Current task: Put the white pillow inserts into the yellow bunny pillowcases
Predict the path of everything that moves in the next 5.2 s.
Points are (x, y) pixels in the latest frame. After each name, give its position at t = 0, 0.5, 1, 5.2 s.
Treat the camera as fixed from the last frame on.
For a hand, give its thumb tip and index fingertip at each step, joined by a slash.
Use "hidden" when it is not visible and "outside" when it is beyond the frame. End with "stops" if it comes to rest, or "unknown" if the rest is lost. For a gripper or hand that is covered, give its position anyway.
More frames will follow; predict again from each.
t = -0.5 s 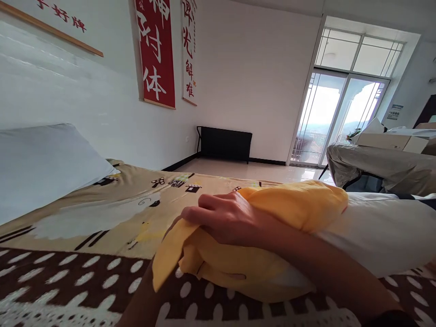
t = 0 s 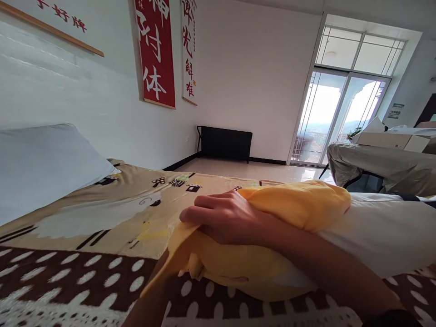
yellow bunny pillowcase: (255, 252) (254, 248) (254, 248) (185, 225)
white pillow insert with dark side panel: (375, 234) (376, 235) (375, 236) (310, 233)
right hand: (193, 219)/(186, 225) (204, 200)/(200, 203) (202, 207)/(195, 209) (299, 183)/(288, 174)

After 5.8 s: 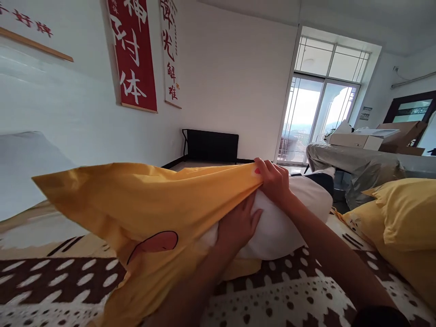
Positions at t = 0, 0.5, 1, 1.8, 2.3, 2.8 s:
yellow bunny pillowcase: (160, 213) (197, 203) (196, 202) (188, 193) (203, 186) (210, 192)
white pillow insert with dark side panel: (279, 223) (293, 216) (294, 214) (289, 214) (291, 212) (294, 203)
left hand: (260, 209)/(256, 189) (233, 226)/(237, 223) (224, 218)/(224, 225) (269, 205)/(269, 189) (251, 193)/(255, 187) (248, 214)/(252, 206)
right hand: (259, 169)/(253, 162) (237, 214)/(236, 214) (242, 204)/(241, 206) (261, 170)/(258, 170) (274, 167)/(269, 163) (242, 197)/(241, 199)

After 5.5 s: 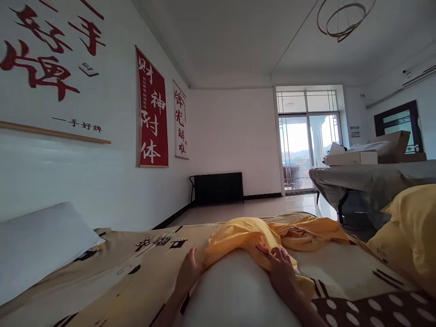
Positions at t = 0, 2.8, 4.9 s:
yellow bunny pillowcase: (242, 236) (228, 243) hidden
white pillow insert with dark side panel: (235, 295) (235, 295) (238, 240)
left hand: (206, 258)/(203, 243) (165, 226)/(166, 235) (173, 234)/(177, 234)
right hand: (273, 267)/(264, 255) (302, 225)/(297, 219) (291, 232)/(289, 234)

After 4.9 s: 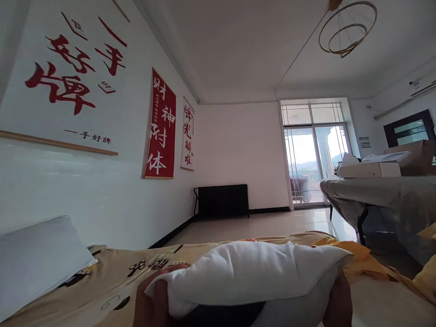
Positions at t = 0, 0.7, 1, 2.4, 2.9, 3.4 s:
white pillow insert with dark side panel: (252, 280) (256, 306) (258, 320) outside outside outside

